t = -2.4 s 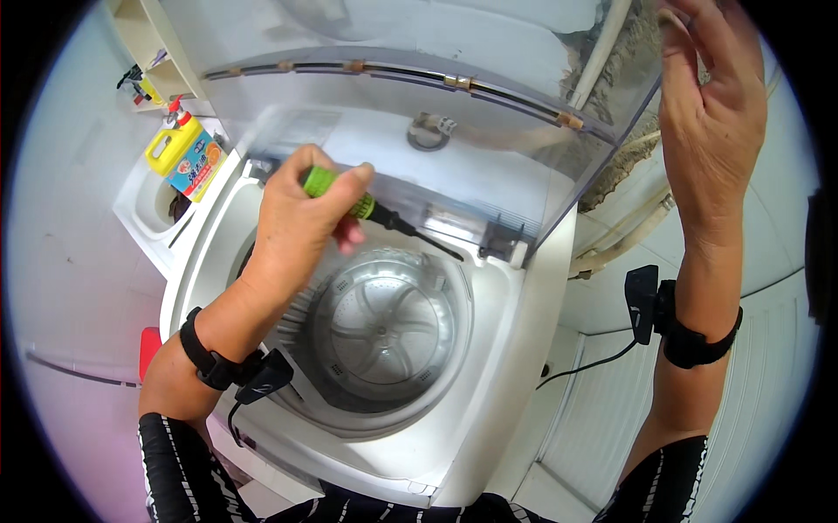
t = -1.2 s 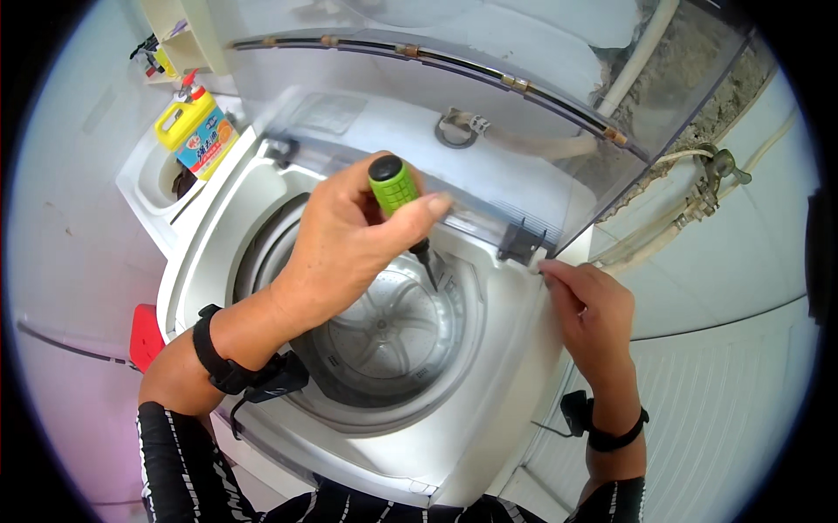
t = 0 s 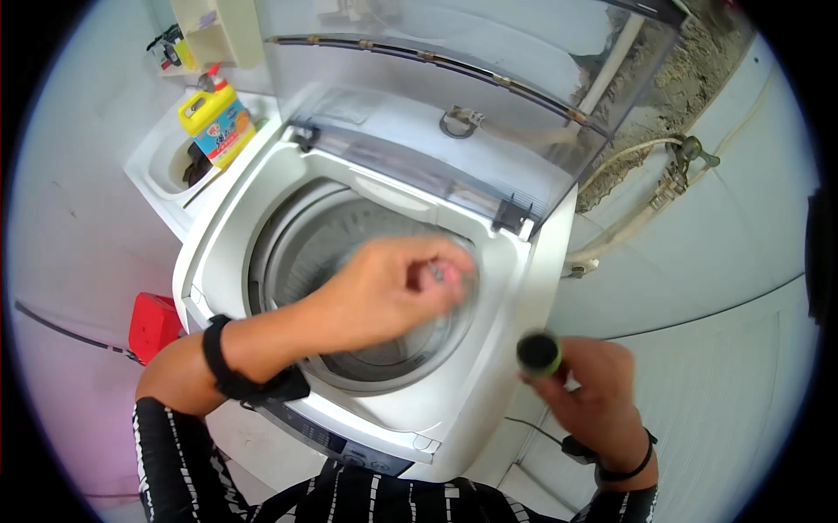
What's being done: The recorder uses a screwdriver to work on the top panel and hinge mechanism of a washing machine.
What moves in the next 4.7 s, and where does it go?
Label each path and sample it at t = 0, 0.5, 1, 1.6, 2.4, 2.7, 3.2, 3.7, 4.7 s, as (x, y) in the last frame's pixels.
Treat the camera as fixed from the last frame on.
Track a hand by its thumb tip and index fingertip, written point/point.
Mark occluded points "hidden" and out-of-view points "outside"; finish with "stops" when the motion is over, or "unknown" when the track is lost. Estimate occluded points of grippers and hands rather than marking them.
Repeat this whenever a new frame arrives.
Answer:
green-handled screwdriver: (540, 357) (668, 382) (647, 392) (635, 389) (636, 384) (635, 381) (635, 379) (620, 361) (265, 354)
small metal hinge spring: (437, 273) (475, 231) (481, 226) (485, 228) (474, 226) (469, 225) (439, 221) (399, 270) (196, 361)
left hand: (454, 291)/(460, 269) (476, 232)/(476, 219) (487, 227)/(482, 219) (483, 223)/(481, 224) (468, 221)/(465, 226) (466, 214)/(469, 222) (429, 197)/(438, 209) (382, 244)/(398, 271) (180, 318)/(222, 345)
right hand: (527, 370)/(530, 348) (647, 377)/(651, 366) (629, 389)/(631, 379) (616, 386)/(619, 377) (617, 383)/(620, 371) (615, 380)/(618, 369) (616, 378)/(619, 366) (605, 366)/(598, 354) (243, 364)/(263, 356)

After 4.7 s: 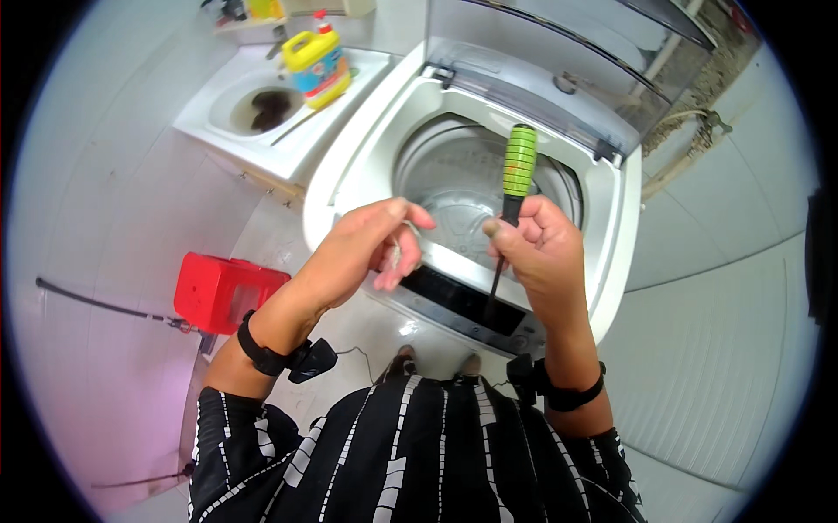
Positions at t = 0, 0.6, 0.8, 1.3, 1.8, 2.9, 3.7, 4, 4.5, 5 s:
green-handled screwdriver: (512, 207) (370, 333) (344, 333) (234, 257) (220, 203) (271, 129) (243, 127) (246, 131) (254, 131) (302, 121)
small metal hinge spring: (397, 243) hidden hidden hidden hidden hidden hidden hidden hidden (251, 138)
left hand: (396, 193)/(426, 225) (318, 303)/(335, 300) (292, 302)/(307, 308) (191, 244)/(209, 247) (196, 216)/(213, 215) (272, 124)/(269, 129) (222, 125)/(232, 132) (227, 131)/(242, 139) (230, 130)/(243, 137) (254, 123)/(268, 129)
right hand: (490, 219)/(498, 215) (379, 349)/(381, 319) (385, 334)/(380, 289) (414, 259)/(425, 231) (430, 257)/(442, 243) (427, 247)/(446, 238) (281, 138)/(290, 130) (276, 110)/(278, 111) (304, 105)/(313, 108) (320, 98)/(325, 102)

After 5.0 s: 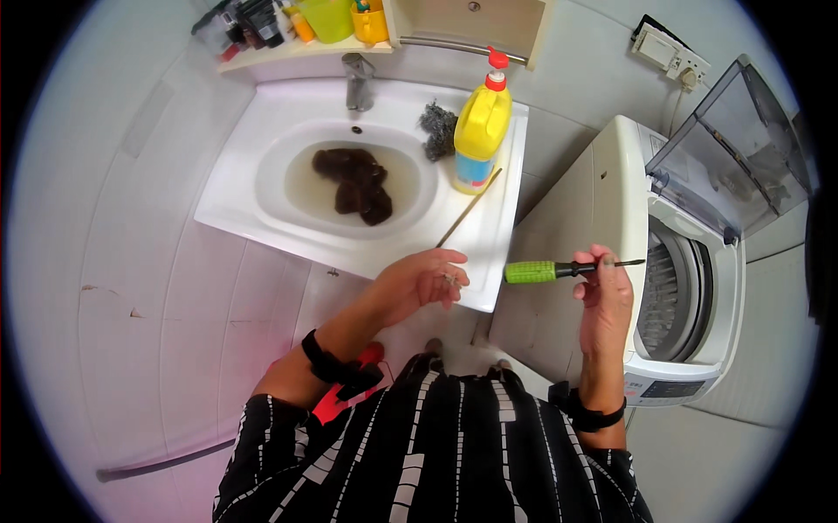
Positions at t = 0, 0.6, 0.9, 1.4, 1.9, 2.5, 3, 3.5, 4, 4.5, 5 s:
green-handled screwdriver: (564, 269) (589, 303) (582, 325) (638, 359) (664, 381) (723, 318) (727, 250) (718, 239) (712, 232) (707, 227) (702, 227)
small metal hinge spring: (449, 280) (450, 263) (451, 256) (451, 246) stops
left hand: (438, 252)/(464, 258) (457, 244)/(470, 221) (448, 246)/(466, 219) (441, 201)/(436, 172) (645, 399)/(661, 369) (715, 329)/(729, 305) (725, 254)/(730, 241) (720, 241)/(717, 231) (720, 236)/(714, 232) (703, 233)/(701, 225) (699, 229)/(703, 216)
right hand: (608, 252)/(589, 241) (626, 288)/(613, 278) (616, 313)/(605, 299) (666, 343)/(657, 336) (685, 364)/(673, 362) (714, 367)/(724, 356) (701, 345)/(715, 323) (700, 347)/(711, 325) stops

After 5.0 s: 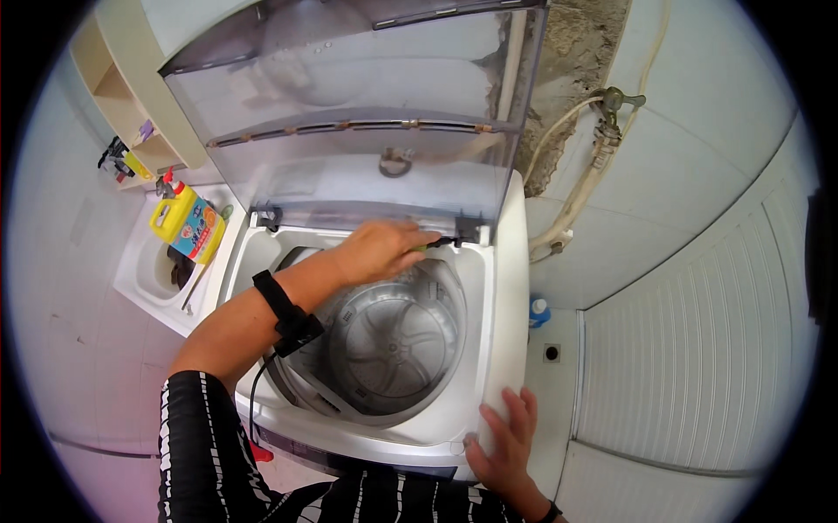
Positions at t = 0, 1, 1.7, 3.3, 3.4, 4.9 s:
left hand: (420, 250)/(432, 227) (434, 244)/(437, 237) (437, 245)/(440, 236) (434, 253)/(431, 249) (433, 252)/(433, 248) (447, 250)/(450, 246)
right hand: (469, 435)/(479, 406) (479, 436)/(491, 409) (483, 436)/(495, 408) (475, 442)/(490, 412) (474, 441)/(490, 412) (482, 440)/(501, 411)

